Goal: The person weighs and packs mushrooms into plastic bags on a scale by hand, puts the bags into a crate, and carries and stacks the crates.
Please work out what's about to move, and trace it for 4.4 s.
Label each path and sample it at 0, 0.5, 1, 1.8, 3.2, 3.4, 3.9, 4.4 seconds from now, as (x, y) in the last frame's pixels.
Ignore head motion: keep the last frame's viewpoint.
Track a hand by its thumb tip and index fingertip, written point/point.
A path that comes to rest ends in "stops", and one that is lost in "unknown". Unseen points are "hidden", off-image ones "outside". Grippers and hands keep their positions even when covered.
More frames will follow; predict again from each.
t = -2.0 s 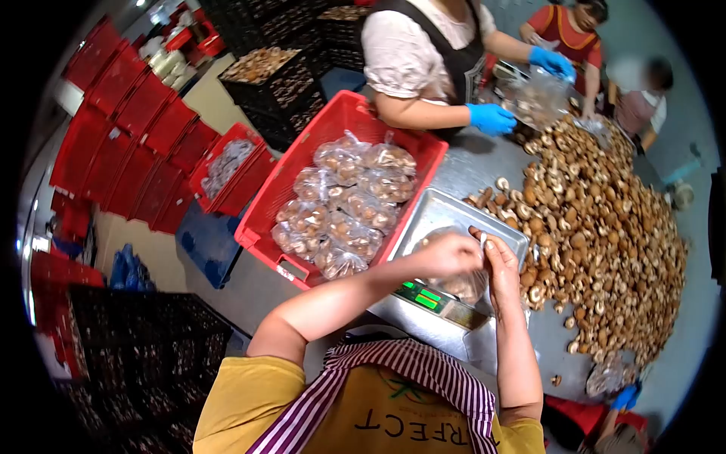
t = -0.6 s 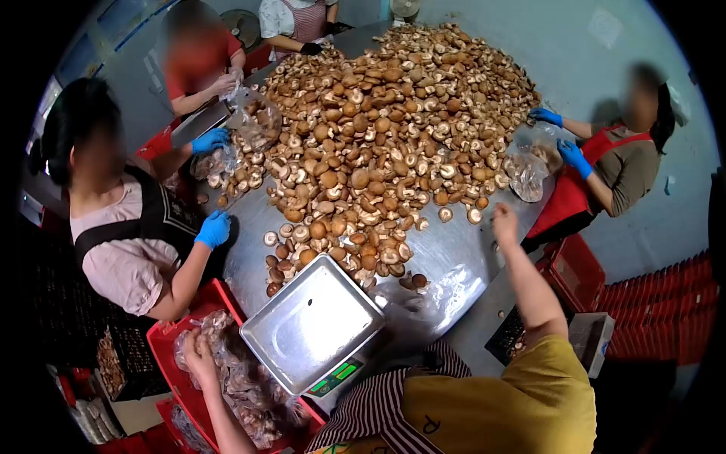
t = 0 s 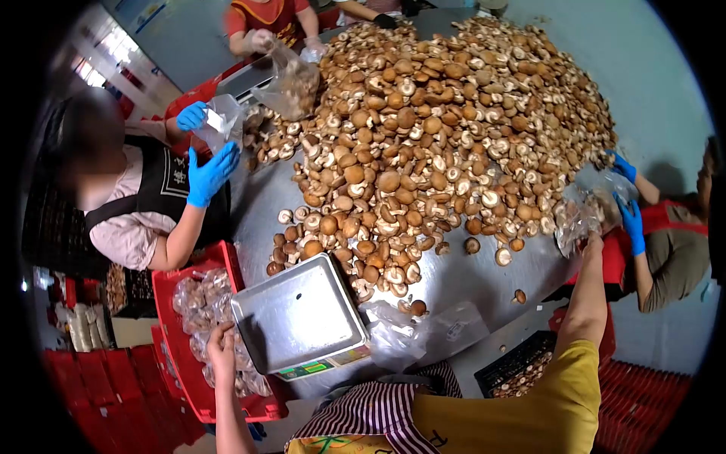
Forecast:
clear bag of mushrooms: (576, 225) (491, 228) (252, 350) (270, 340) (276, 347) (272, 351) (270, 347) (251, 361)
left hand: (230, 336)/(230, 326) (273, 329)/(274, 317) (233, 328)/(239, 312) (229, 294)/(222, 287) (239, 342)/(238, 339) (234, 339)/(235, 336) (219, 365)/(218, 343) (230, 380)/(228, 361)
right hand: (590, 221)/(584, 227) (542, 219)/(542, 223) (277, 329)/(280, 327) (289, 321)/(279, 283) (311, 351)/(305, 346) (288, 344)/(282, 337) (316, 323)/(311, 320) (243, 384)/(233, 377)

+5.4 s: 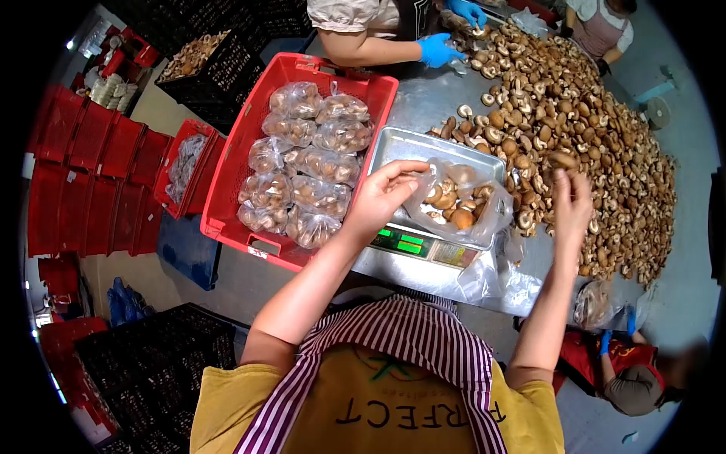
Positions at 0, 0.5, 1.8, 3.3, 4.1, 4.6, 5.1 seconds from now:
clear bag of mushrooms: (457, 202) (453, 202) (447, 198) (436, 189) (430, 196) (433, 190) (442, 188)
left hand: (417, 185)/(426, 169) (420, 199)/(410, 171) (403, 173)/(411, 175) (400, 147)/(403, 155) (426, 172)/(424, 172) (412, 158)/(412, 155) (416, 200)/(418, 188)
right hand: (560, 174)/(562, 174) (511, 210)/(532, 204) (515, 209)/(508, 191) (459, 203)/(451, 198) (459, 198)/(463, 200) (445, 212)/(447, 211) (424, 209)/(427, 208)

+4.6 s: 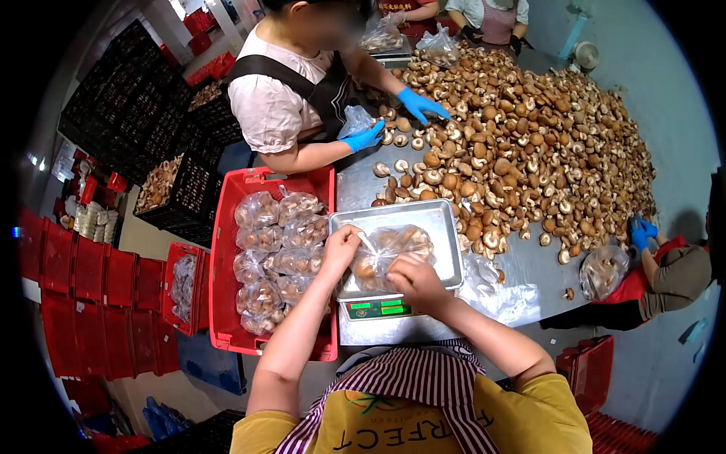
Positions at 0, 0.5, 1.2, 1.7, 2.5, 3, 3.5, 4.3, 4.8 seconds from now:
clear bag of mushrooms: (391, 254) (395, 251) (304, 284) (303, 304) stops
left hand: (360, 236)/(360, 233) (369, 274)/(367, 264) (268, 301)/(269, 292) (266, 296)/(270, 292) (494, 280)/(498, 270) (489, 305)/(486, 296) (501, 290)/(498, 281) (509, 232)/(504, 212) (520, 268)/(522, 257)
right hand: (392, 278)/(394, 276) (366, 286)/(369, 283) (389, 282)/(380, 272) (428, 285)/(421, 277) (532, 260)/(527, 257) (527, 182)/(525, 172) (525, 236)/(521, 221) (500, 205)/(495, 189) (495, 197)/(488, 181)

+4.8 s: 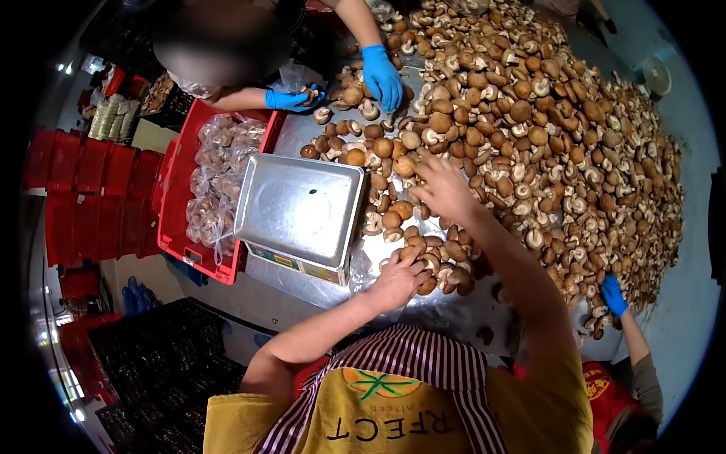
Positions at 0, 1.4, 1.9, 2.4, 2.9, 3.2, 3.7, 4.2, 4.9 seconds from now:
large round brown mushroom: hidden (392, 212) (391, 234) hidden hidden hidden hidden hidden hidden
handful of mushrooms: hidden hidden hidden hidden hidden hidden hidden (385, 207) (391, 239)
crumpled empty plastic bag: hidden (417, 206) (428, 210) (411, 233) (406, 250) (405, 251) (404, 245) stops
left hand: (417, 286)/(427, 274) (395, 227)/(389, 195) (395, 248)/(390, 223) (395, 253)/(400, 226) (400, 268)/(405, 249) (401, 247)/(398, 242) (399, 190)/(400, 182) (398, 204)/(392, 204) (390, 220)/(400, 225)
right hand: (416, 189)/(417, 166) (431, 231)/(427, 209) (443, 291)/(442, 270) (403, 271)/(397, 257) (454, 193)/(451, 190) (453, 210)/(452, 208) (425, 176)/(426, 151) (484, 199)/(487, 189) (484, 226)/(486, 220)

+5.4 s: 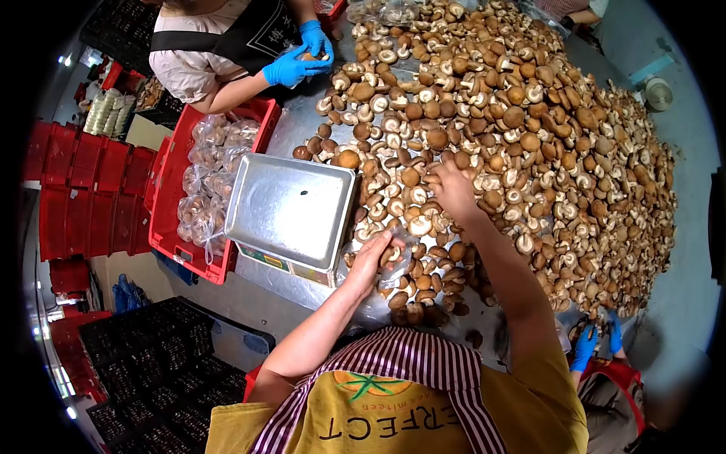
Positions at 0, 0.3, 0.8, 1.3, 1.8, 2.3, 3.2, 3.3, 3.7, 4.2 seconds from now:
handful of mushrooms: (389, 252) (404, 248) (404, 260) (400, 276) (385, 282) (397, 282) (400, 277) (402, 278) (403, 283) (418, 284)
left hand: (389, 234)/(398, 242) (404, 219)/(415, 224) (408, 238)/(417, 250) (410, 253)/(418, 244) (388, 263)/(398, 255) (394, 256)/(417, 252) (395, 253)/(411, 257) (396, 255)/(413, 259) (402, 257)/(418, 263) (420, 261)/(432, 268)
right hand: (435, 187)/(432, 173) (421, 238)/(415, 224) (472, 152)/(474, 140) (422, 249)/(421, 231) (442, 184)/(437, 174) (461, 191)/(469, 173) (466, 153)/(475, 139) (467, 157)/(481, 143) (471, 209)/(468, 199) (447, 175)/(439, 157)

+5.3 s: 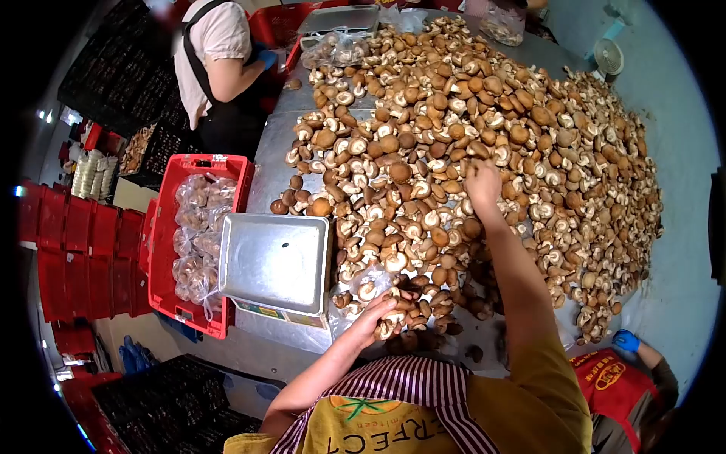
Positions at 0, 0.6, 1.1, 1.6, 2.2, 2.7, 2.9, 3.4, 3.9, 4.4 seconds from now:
handful of mushrooms: (392, 316) (389, 314) (384, 317) (384, 307) (431, 319) (455, 404) outside hidden hidden hidden
crumpled empty plastic bag: (371, 284) (371, 284) (371, 284) (371, 284) (371, 284) (371, 284) (371, 284) (371, 284) (376, 280) (432, 305)
left hand: (395, 300)/(407, 297) (391, 297)/(406, 296) (384, 302)/(396, 300) (382, 292)/(395, 288) (440, 332)/(442, 306) (447, 413)/(478, 401) outside (407, 397)/(418, 390) (342, 364)/(346, 356) (344, 337)/(359, 330)
right hand: (472, 169)/(474, 167) (465, 164)/(467, 165) (476, 166)/(467, 154) (431, 133)/(442, 121) (434, 322)/(421, 307) (465, 398)/(460, 379) outside/(459, 441) (457, 417)/(458, 413) (391, 285)/(395, 281) (457, 324)/(449, 300)

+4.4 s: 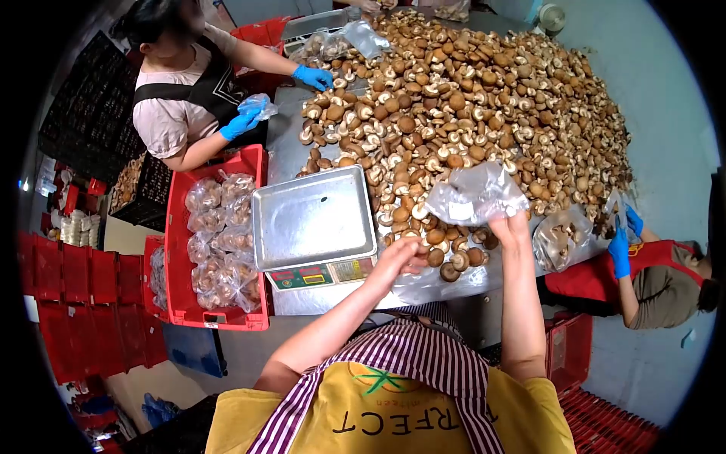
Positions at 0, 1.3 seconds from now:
crumpled empty plastic bag: (476, 195) (452, 117)
empty clear plastic bag: (425, 284) (358, 279)
left hand: (414, 244)/(422, 241) (341, 284)/(347, 278)
right hand: (506, 182)/(492, 171) (487, 193)/(498, 180)

